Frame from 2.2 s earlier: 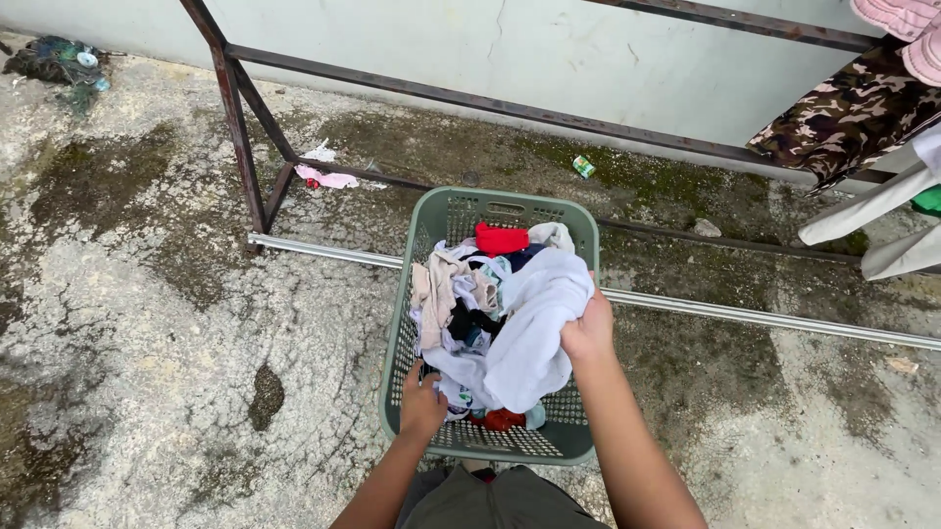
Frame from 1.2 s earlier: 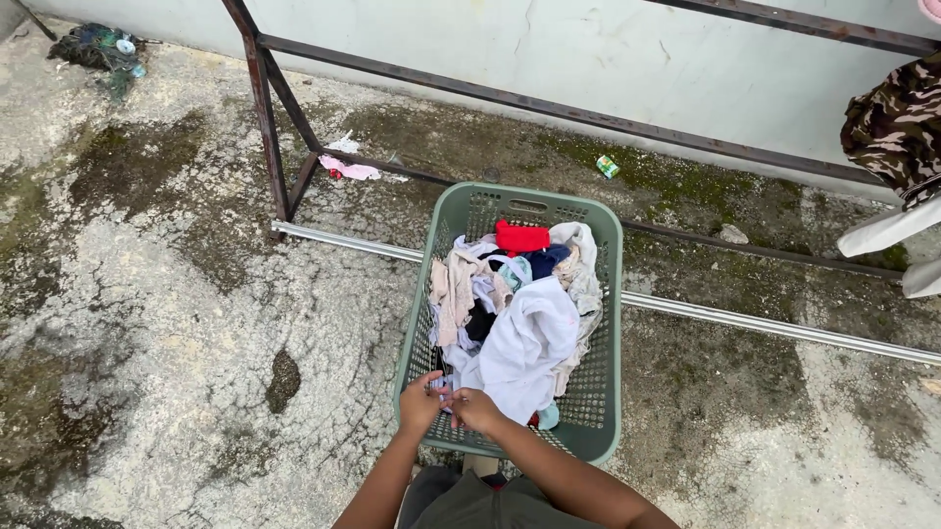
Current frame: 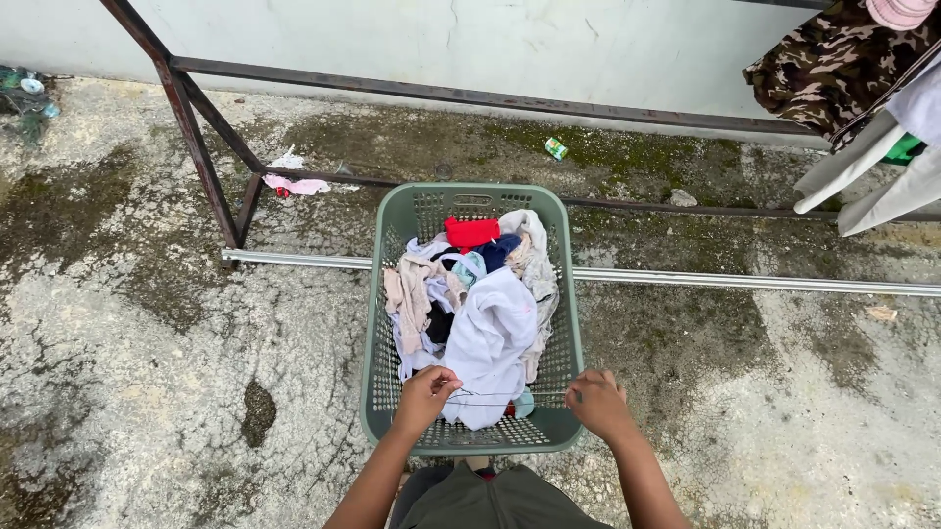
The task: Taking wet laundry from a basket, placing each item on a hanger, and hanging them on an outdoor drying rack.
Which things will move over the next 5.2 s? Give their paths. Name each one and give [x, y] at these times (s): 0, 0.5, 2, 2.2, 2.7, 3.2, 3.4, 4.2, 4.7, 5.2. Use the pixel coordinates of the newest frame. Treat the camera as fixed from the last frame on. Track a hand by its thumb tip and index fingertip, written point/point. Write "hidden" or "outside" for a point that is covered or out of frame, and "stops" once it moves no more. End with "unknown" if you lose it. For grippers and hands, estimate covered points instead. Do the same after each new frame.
white towel with logo: [488, 344] [488, 344] [490, 347] [494, 347] [480, 358] [464, 384] [460, 361] [509, 363] [487, 359] [481, 367]
thin wire hanger: [507, 395] [526, 412] [572, 393] [569, 382] [582, 370] [447, 373] [440, 400] [473, 274] [485, 286] [506, 316]
left hand: [457, 381]/[457, 382] [477, 385]/[477, 390] [484, 313]/[468, 309] [490, 310]/[476, 305] [453, 336]/[467, 321] [450, 326]/[463, 313] [429, 297]/[442, 289] [502, 393]/[468, 352] [473, 318]/[478, 312] [449, 326]/[447, 332]
right hand: [569, 390]/[566, 403] [482, 395]/[484, 406] [583, 373]/[577, 382] [593, 372]/[582, 381] [588, 364]/[583, 355] [488, 384]/[473, 379] [483, 400]/[466, 398] [527, 305]/[513, 296] [542, 299]/[524, 292] [545, 326]/[532, 328]

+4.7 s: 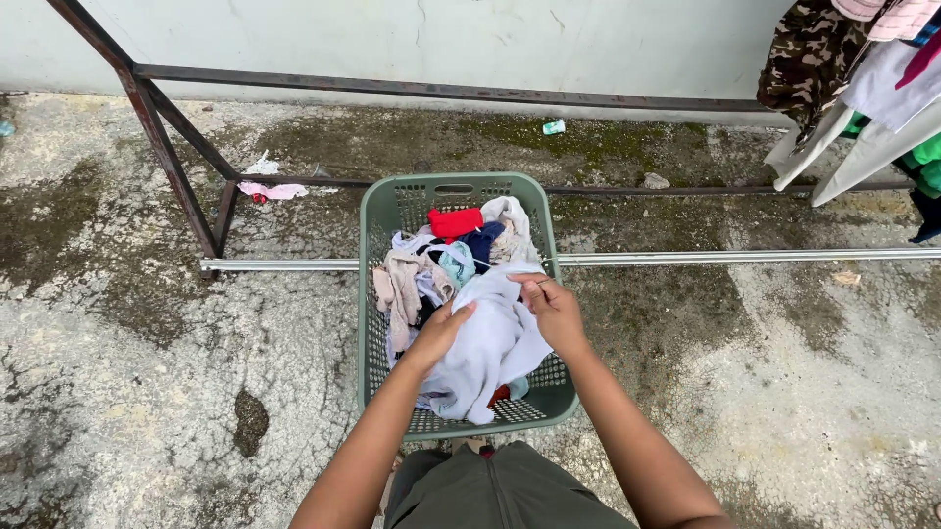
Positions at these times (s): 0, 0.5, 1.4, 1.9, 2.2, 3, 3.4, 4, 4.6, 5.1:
white towel with logo: [485, 341] [479, 349] [457, 342] [460, 346] [451, 347] [479, 345] [496, 339] [479, 340] [482, 345] [473, 351]
thin wire hanger: [478, 270] [500, 299] [478, 292] [467, 288] [459, 289] [484, 284] [514, 276] [501, 272] [483, 279] [475, 284]
left hand: [468, 303]/[472, 298] [445, 312]/[443, 318] [404, 317]/[393, 336] [367, 331]/[361, 353] [373, 328]/[367, 349] [376, 297]/[366, 305] [410, 306]/[405, 323] [403, 288]/[393, 292] [404, 302]/[398, 312] [386, 302]/[386, 310]
right hand: [534, 278]/[516, 273] [538, 306]/[526, 309] [509, 332]/[537, 309] [592, 266]/[584, 275] [510, 330]/[515, 318] [521, 283]/[518, 292] [567, 262]/[565, 267] [552, 276]/[548, 284] [529, 275]/[542, 265] [525, 309]/[522, 306]

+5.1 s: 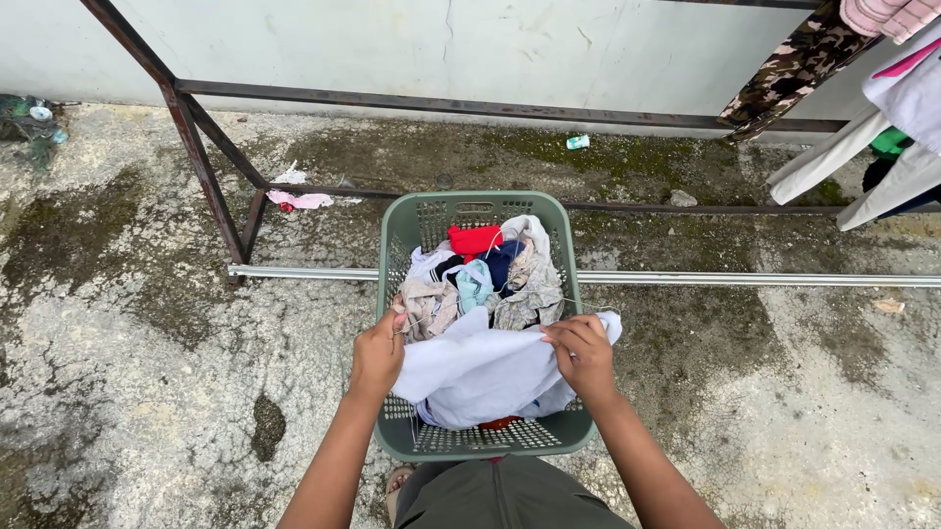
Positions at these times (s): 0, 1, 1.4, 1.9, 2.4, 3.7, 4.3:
white towel with logo: [488, 373] [496, 353] [496, 354] [491, 361] [493, 351] [491, 348] [485, 360]
thin wire hanger: [493, 304] [530, 300] [525, 285] [519, 302] [491, 301] [477, 305] [491, 311]
left hand: [403, 319]/[403, 326] [437, 312]/[405, 299] [441, 302]/[427, 303] [417, 303]/[387, 291] [435, 328]/[433, 346] [389, 354]/[403, 357] [414, 352]/[421, 353]
right hand: [543, 333]/[540, 330] [572, 269]/[554, 283] [581, 272]/[561, 283] [573, 280]/[555, 297] [527, 318]/[548, 318] [607, 273]/[627, 275] [572, 312]/[590, 311]

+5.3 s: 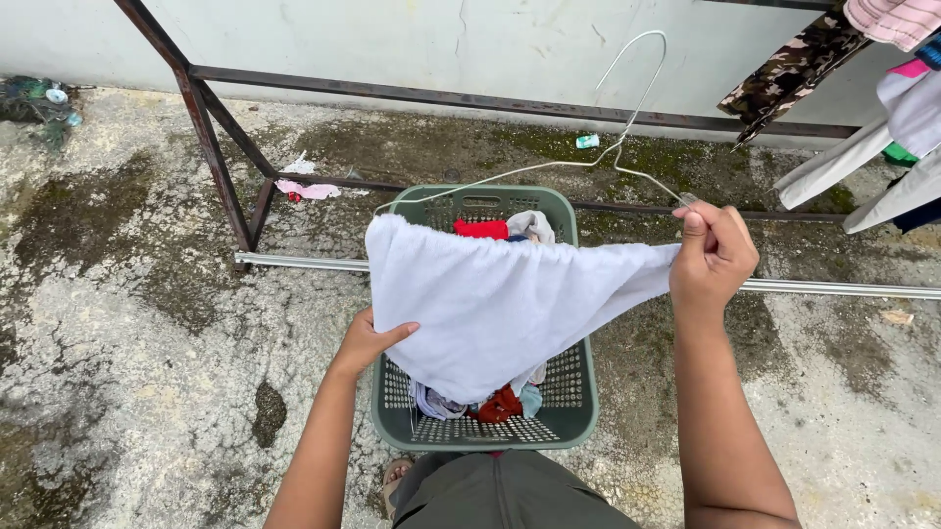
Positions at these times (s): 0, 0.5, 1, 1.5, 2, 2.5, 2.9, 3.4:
white towel with logo: [493, 301] [508, 271] [502, 312] [501, 317] [504, 314] [494, 337] [498, 341] [496, 352]
thin wire hanger: [566, 191] [566, 154] [540, 210] [534, 236] [547, 222] [506, 259] [519, 270] [511, 276]
left hand: [415, 326]/[406, 312] [375, 287]/[364, 293] [380, 257]/[376, 256] [388, 274]/[353, 249] [424, 312]/[416, 301] [442, 236]/[454, 202] [521, 199]/[518, 228] [516, 224]/[499, 247]
right hand: [691, 205]/[675, 209] [704, 186]/[694, 182] [669, 216]/[661, 214] [654, 243]/[645, 241] [676, 233]/[663, 231] [615, 268]/[608, 267] [611, 275]/[604, 276] [603, 287]/[595, 292]

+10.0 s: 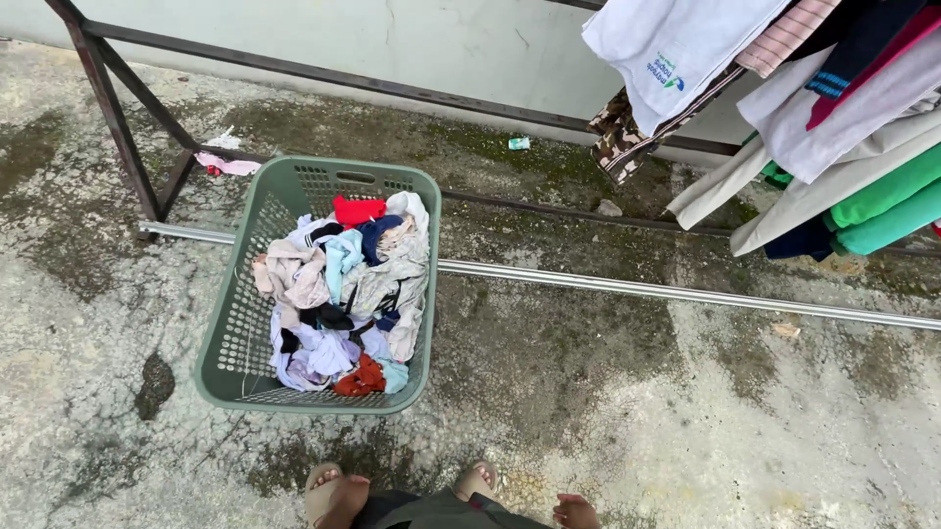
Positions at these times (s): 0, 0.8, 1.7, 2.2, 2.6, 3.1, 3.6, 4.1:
thin wire hanger: [279, 394] [279, 394] [326, 383] [354, 372] [374, 359] [403, 370] stops
lavender garment: [315, 356] [315, 356] [315, 356] [315, 356] [337, 353] [330, 368] [330, 368] hidden
light blue garment: [341, 260] [341, 260] [341, 260] [341, 260] [341, 260] [341, 260] [352, 275] [315, 365]
light grey garment: [397, 272] [397, 272] [397, 272] [397, 272] [397, 272] [397, 272] [405, 282] [344, 371]
left hand: [369, 478]/[375, 491] [238, 394]/[248, 376] [338, 395]/[347, 392] [348, 393]/[365, 393] [341, 368]/[324, 348] [313, 337]/[319, 315] [363, 316]/[366, 306] [336, 329]/[333, 334]
right hand: [562, 484]/[551, 480] [330, 402]/[325, 388] [319, 346]/[336, 335] [365, 318]/[354, 333] [424, 332]/[405, 347] [451, 357]/[433, 362] [444, 366]/[426, 371] [442, 365]/[425, 371]

